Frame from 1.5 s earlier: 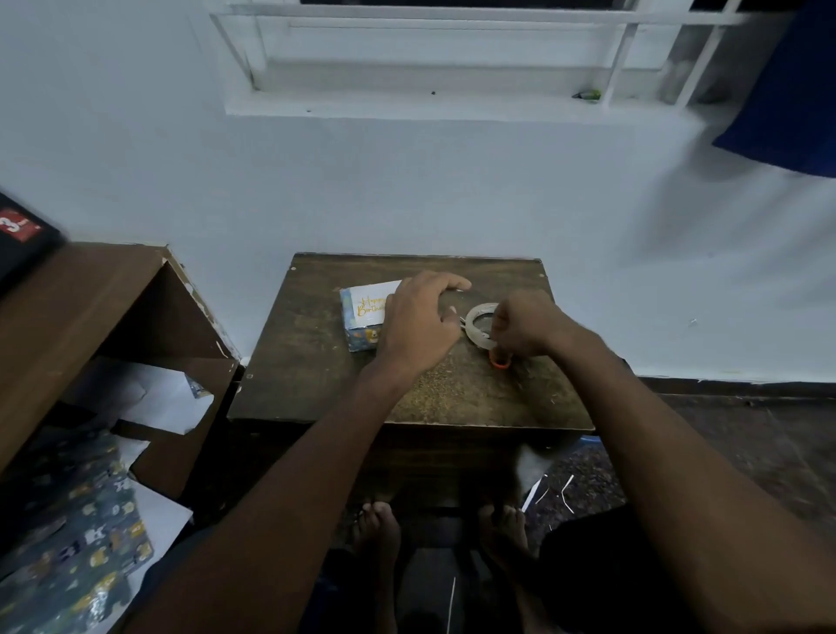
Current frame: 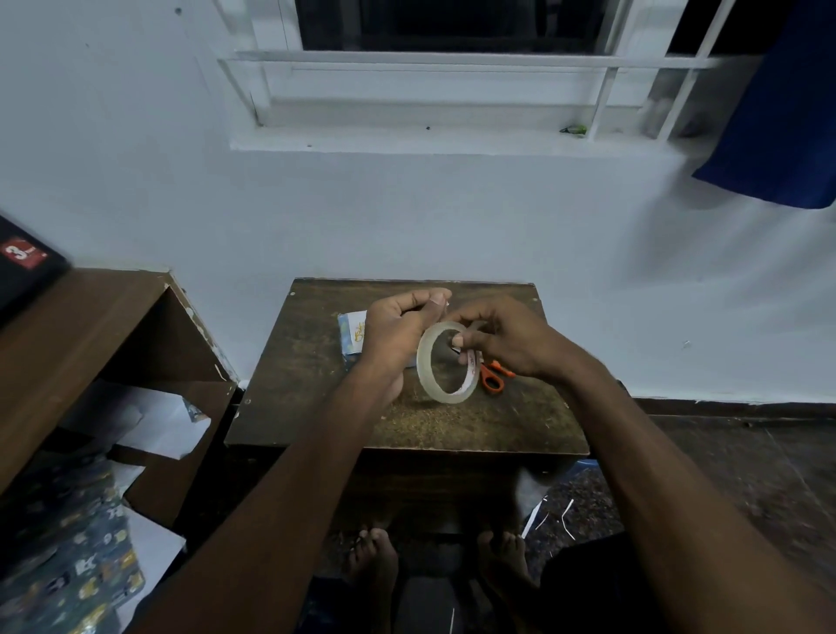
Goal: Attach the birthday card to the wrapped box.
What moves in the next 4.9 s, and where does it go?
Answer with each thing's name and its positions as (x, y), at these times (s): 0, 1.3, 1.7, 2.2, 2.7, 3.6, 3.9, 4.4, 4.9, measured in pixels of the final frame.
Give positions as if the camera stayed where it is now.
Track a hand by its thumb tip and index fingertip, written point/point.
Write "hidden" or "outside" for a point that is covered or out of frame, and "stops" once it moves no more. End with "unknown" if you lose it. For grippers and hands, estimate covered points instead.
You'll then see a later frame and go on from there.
orange-handled scissors: (487, 371) (487, 371) (487, 371) (487, 371) (486, 332) (479, 328) (476, 325) (475, 322) (485, 358)
left hand: (439, 299)/(444, 297) (438, 301)/(442, 301) (456, 333)/(453, 310) (418, 318)/(444, 309) (414, 319)/(450, 305) (413, 322)/(452, 307) (416, 320)/(451, 307) (417, 312)/(431, 280) (445, 327)/(432, 279)
right hand: (453, 336)/(438, 334) (465, 346)/(440, 339) (465, 342)/(447, 338) (505, 362)/(501, 357) (514, 344)/(493, 339) (502, 354)/(478, 327) (498, 346)/(476, 320) (493, 340)/(477, 318) (506, 357)/(501, 356)

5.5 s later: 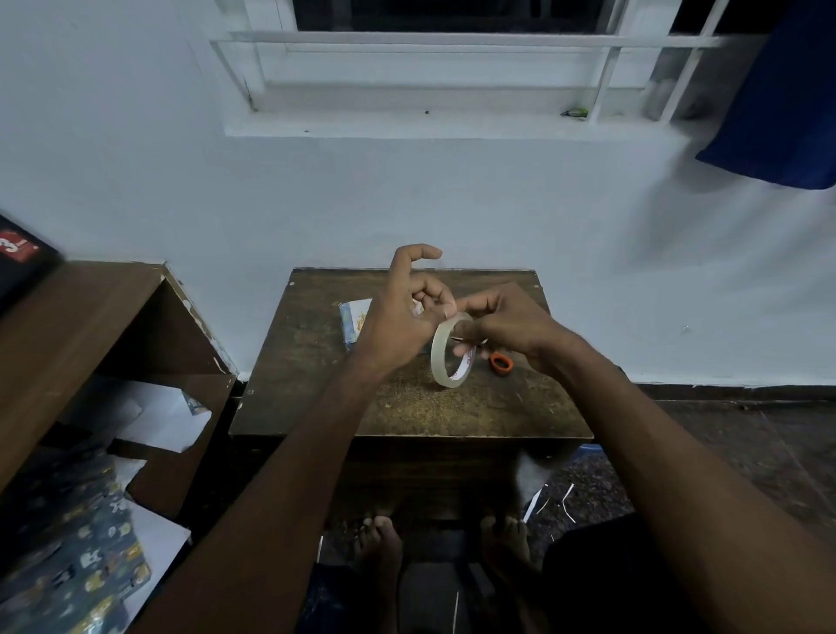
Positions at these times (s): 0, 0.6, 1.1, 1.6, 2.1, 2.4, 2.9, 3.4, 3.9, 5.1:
roll of clear tape: (452, 350) (452, 340) (457, 329) (469, 326) (462, 345) (456, 351) stops
white birthday card with yellow print: (363, 315) (363, 315) (363, 315) (363, 315) (399, 315) (400, 317) stops
left hand: (452, 308)/(437, 258) (448, 295)/(415, 247) (448, 288)/(408, 260) (418, 312)/(378, 244) (422, 342)/(376, 253) (428, 342)/(380, 253) (438, 343)/(394, 246) (436, 345)/(392, 250) (435, 346)/(395, 249) (436, 351)/(411, 287)
right hand: (459, 332)/(444, 323) (454, 319)/(448, 324) (456, 307)/(447, 307) (457, 338)/(476, 330) (443, 356)/(469, 348) (422, 317)/(420, 308) (423, 322)/(429, 293) (424, 311)/(424, 298) stops

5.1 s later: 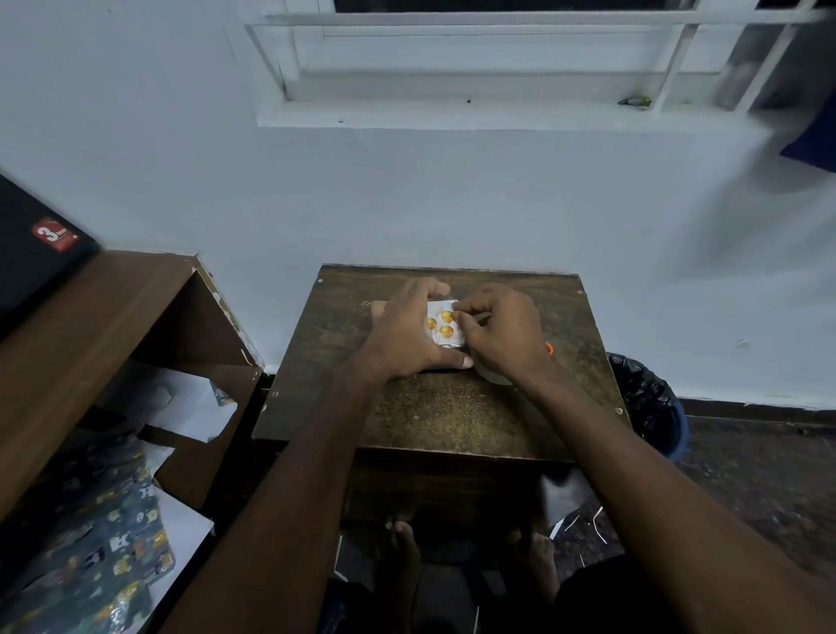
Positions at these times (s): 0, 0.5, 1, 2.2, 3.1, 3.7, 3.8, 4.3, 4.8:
roll of clear tape: (494, 367) (494, 367) (494, 367) (494, 367) (504, 362) (503, 360) (502, 351) (532, 331) (521, 345)
white birthday card with yellow print: (440, 323) (444, 323) (446, 324) (446, 324) (399, 323) stops
left hand: (470, 361)/(445, 291) (477, 364)/(450, 295) (482, 366)/(450, 301) (469, 365)/(448, 296) (464, 361)/(487, 291) (472, 359)/(490, 328) (476, 356)/(490, 323) (504, 320)/(507, 314) (503, 310)/(508, 310)
right hand: (460, 313)/(454, 307) (460, 314)/(455, 310) (459, 314)/(450, 303) (459, 312)/(450, 305) (510, 399)/(506, 375) (502, 380)/(513, 379) (507, 370)/(511, 366) (523, 331)/(527, 333) (512, 345)/(516, 338)

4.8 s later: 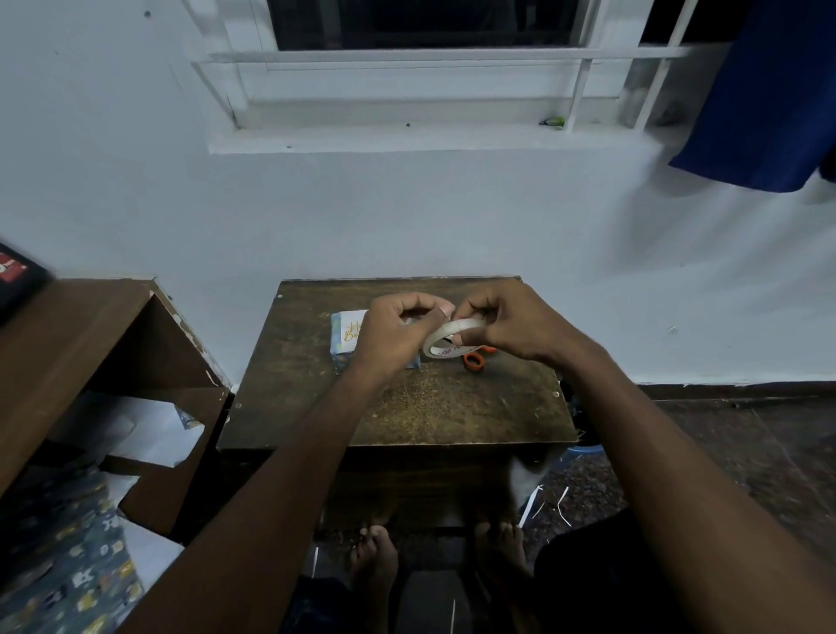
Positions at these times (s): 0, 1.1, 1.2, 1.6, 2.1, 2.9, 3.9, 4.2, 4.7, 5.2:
roll of clear tape: (453, 337) (454, 351) (452, 354) (441, 344) (440, 350) stops
orange-handled scissors: (472, 356) (472, 356) (472, 356) (472, 356) (464, 347) (477, 311) (468, 316) (467, 315) (463, 317) (459, 316)
left hand: (444, 311)/(449, 310) (438, 315)/(437, 289) (442, 316)/(439, 291) (443, 308)/(438, 284) (438, 315)/(439, 293) (437, 322)/(438, 294) (438, 332)/(441, 300) (436, 333)/(441, 301) (438, 329)/(438, 292) (439, 329)/(431, 281)
right hand: (453, 341)/(456, 334) (452, 322)/(457, 338) (451, 326)/(452, 339) (474, 342)/(463, 333) (474, 343)/(479, 334) (513, 329)/(489, 314) (489, 338)/(470, 312) (490, 334)/(470, 314) (487, 332)/(466, 312) (481, 341)/(461, 310)

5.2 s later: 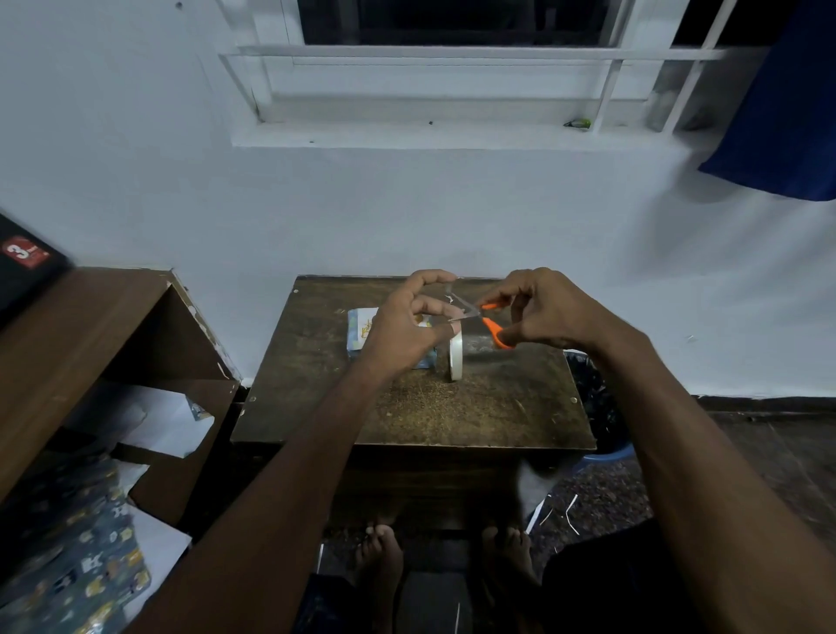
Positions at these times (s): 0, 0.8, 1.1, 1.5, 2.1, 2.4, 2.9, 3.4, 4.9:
roll of clear tape: (455, 350) (449, 359) (456, 356) (467, 340) (474, 328) (472, 325) (477, 324) (476, 343) hidden
orange-handled scissors: (481, 316) (486, 349) stops
white birthday card with yellow print: (367, 325) (367, 325) (367, 325) (367, 325) (367, 325) (367, 325) (367, 325) (367, 325) (395, 332)
left hand: (458, 329)/(451, 280) (460, 320)/(443, 275) (465, 317)/(447, 272) (461, 308)/(428, 265) (468, 301)/(425, 271) (469, 305)/(427, 272) (427, 301)/(395, 257) (414, 352)/(403, 271) (405, 369)/(424, 339)
right hand: (501, 343)/(481, 311) (498, 347)/(503, 346) (467, 345)/(448, 309) (468, 329)/(469, 322) (474, 329)/(468, 317) (471, 331)/(463, 314) (478, 338)/(471, 334) (464, 364)/(475, 347) (419, 360)/(425, 343)

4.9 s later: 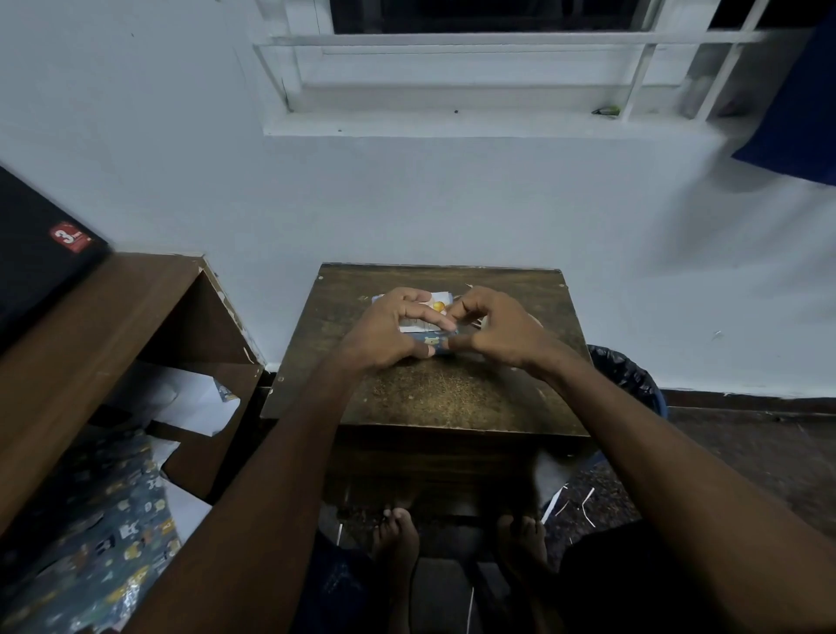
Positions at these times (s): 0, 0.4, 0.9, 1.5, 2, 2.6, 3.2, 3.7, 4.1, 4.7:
roll of clear tape: hidden hidden hidden hidden hidden (518, 333) (518, 333) (518, 333) (506, 329) (510, 311)
left hand: (428, 354)/(447, 325) (436, 346)/(452, 310) (450, 328)/(450, 317) (440, 325)/(439, 321) (443, 330)/(437, 320) (443, 327)/(441, 321) (444, 326)/(438, 309) (440, 310)/(455, 307) (460, 319)/(479, 316) (485, 301)/(489, 301)
right hand: (441, 344)/(447, 328) (452, 337)/(456, 337) (452, 337)/(456, 336) (458, 348)/(451, 329) (458, 331)/(446, 318) (446, 336)/(445, 323) (446, 338)/(440, 303) (499, 326)/(477, 309) (509, 355)/(512, 347) (509, 325)/(506, 319)

